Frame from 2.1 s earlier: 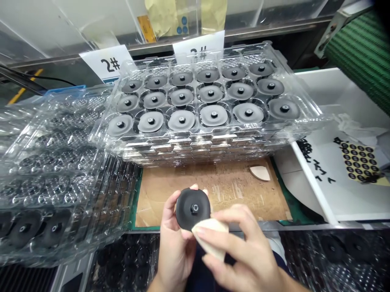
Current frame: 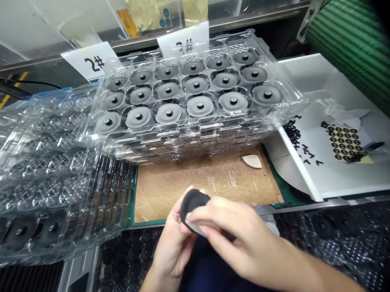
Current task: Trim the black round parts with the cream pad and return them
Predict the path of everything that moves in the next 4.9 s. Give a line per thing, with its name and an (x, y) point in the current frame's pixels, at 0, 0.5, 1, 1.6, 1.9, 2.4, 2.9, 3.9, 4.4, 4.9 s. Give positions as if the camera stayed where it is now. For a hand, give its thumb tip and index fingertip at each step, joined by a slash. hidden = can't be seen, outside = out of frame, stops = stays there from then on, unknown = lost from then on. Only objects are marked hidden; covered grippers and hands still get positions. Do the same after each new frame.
black round part: (195, 210) (199, 211) (203, 212) (191, 195) (189, 200) (194, 205) (193, 217) (198, 221) (201, 223) (191, 206)
cream wedge pad: (198, 224) (201, 203) (203, 185) (217, 191) (191, 194) (216, 209) hidden hidden hidden (216, 272)
right hand: (204, 218)/(188, 217) (204, 200)/(191, 205) (209, 186)/(194, 182) (217, 193)/(212, 187) (198, 192)/(185, 185) (213, 209)/(201, 206) (200, 228)/(178, 235) (208, 217)/(191, 225) (214, 213)/(190, 223) (216, 251)/(201, 255)

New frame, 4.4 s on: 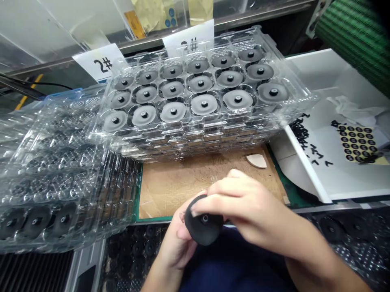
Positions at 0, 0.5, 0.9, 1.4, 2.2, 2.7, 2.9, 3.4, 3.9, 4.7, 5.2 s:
black round part: (204, 220) (194, 203) (195, 205) (194, 201) (197, 190) (198, 191) (198, 202) (210, 207) (203, 216) (200, 201) (210, 211)
cream wedge pad: hidden (218, 268) (240, 194) (232, 205) (225, 215) (221, 186) (207, 216) (225, 198) (216, 203) (201, 212) (226, 203)
left hand: (199, 216)/(209, 190) (184, 215)/(190, 183) (189, 224)/(191, 183) (188, 215)/(194, 187) (180, 195)/(190, 173) (191, 196)/(190, 175) (201, 200)/(196, 181) (209, 213)/(203, 183) (209, 216)/(209, 189) (205, 203)/(200, 183) (211, 220)/(204, 186)
right hand: (217, 210)/(193, 219) (217, 247)/(203, 250) (237, 195)/(227, 179) (199, 219)/(182, 213) (224, 209)/(218, 206) (223, 189)/(211, 175) (202, 206)/(187, 207) (230, 201)/(215, 199) (206, 206)/(192, 215) (204, 208)/(185, 207) (232, 205)/(215, 200)

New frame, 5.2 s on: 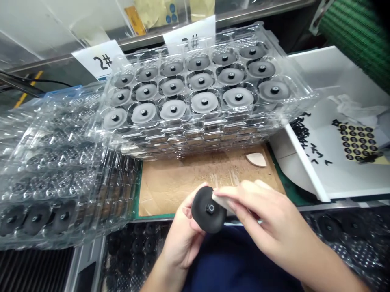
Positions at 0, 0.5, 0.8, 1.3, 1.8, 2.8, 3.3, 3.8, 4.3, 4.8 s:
black round part: (209, 209) (210, 214) (203, 206) (206, 210) (204, 210) (199, 210) (203, 208) (202, 220) (195, 205) (212, 202)
cream wedge pad: (224, 202) hidden hidden hidden hidden (185, 198) (221, 205) (215, 187) (212, 179) (212, 179)
left hand: (209, 218)/(203, 185) (208, 212)/(210, 190) (187, 213)/(202, 187) (200, 209)/(208, 190) unknown
right hand: (231, 203)/(214, 199) (215, 196)/(195, 200) (221, 191)/(214, 194) (212, 192)/(195, 196) (215, 184)/(197, 188) (193, 207)/(177, 203) (225, 200)/(209, 201) (202, 202)/(183, 208) (218, 175)/(211, 168) (230, 187)/(225, 183)

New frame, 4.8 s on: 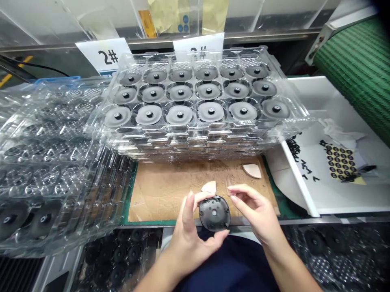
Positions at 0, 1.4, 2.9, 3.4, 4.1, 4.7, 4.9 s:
black round part: (214, 213) (226, 225) hidden hidden hidden hidden hidden
black round part: hidden hidden outside (332, 137) (245, 240) (173, 203) (176, 200)
left hand: (221, 228)/(188, 195) (234, 250)/(211, 188) unknown
right hand: (230, 198)/(225, 193) (236, 234)/(236, 223) unknown

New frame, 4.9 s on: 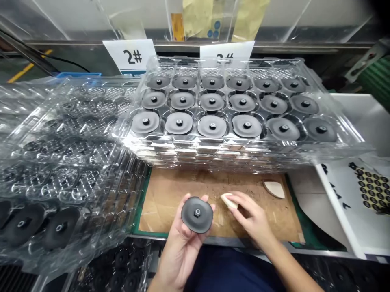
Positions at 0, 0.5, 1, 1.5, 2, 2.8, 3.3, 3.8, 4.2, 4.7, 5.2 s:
cream wedge pad: (230, 201) (244, 198) (270, 243) (269, 249) (272, 229) (250, 238) (267, 229) (252, 223) (274, 278) (280, 243) hidden
black round part: (197, 214) (219, 217) (220, 232) (226, 229) (224, 230) (217, 222) (210, 213) (226, 225) (228, 233) (242, 243) hidden
left hand: (186, 223)/(190, 197) (218, 225)/(213, 193) (239, 242)/(225, 203) (266, 262)/(228, 211) (271, 279)/(228, 222) (244, 248)/(218, 210) (220, 237)/(207, 201) (239, 238)/(233, 209) (265, 256)/(245, 213) (278, 283)/(255, 220) unknown
right hand: (231, 207)/(226, 198) (258, 222)/(241, 213) (278, 247)/(259, 238) (284, 259)/(266, 246) (279, 264)/(263, 247) (265, 257)/(245, 234) (274, 230)/(256, 224) (271, 239)/(259, 221) (270, 261)/(252, 256) (295, 257)/(273, 250) (284, 262)/(259, 259)

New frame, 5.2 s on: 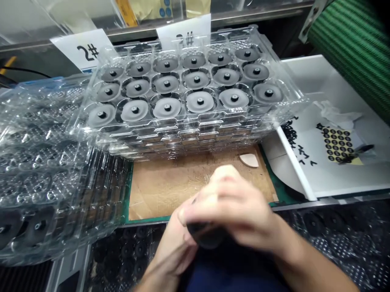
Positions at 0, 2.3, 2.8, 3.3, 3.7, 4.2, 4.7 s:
cream wedge pad: hidden (218, 195) (199, 199) (167, 202) (207, 198) (174, 198) (187, 201)
black round part: hidden (192, 217) (196, 217) (182, 202) (173, 192) (182, 205) (191, 214)
right hand: (208, 208)/(192, 210) (219, 187)/(212, 187) (201, 204)/(183, 208) (192, 202)/(177, 204) (209, 192)/(204, 190) (175, 203)/(162, 201) (208, 192)/(190, 197)

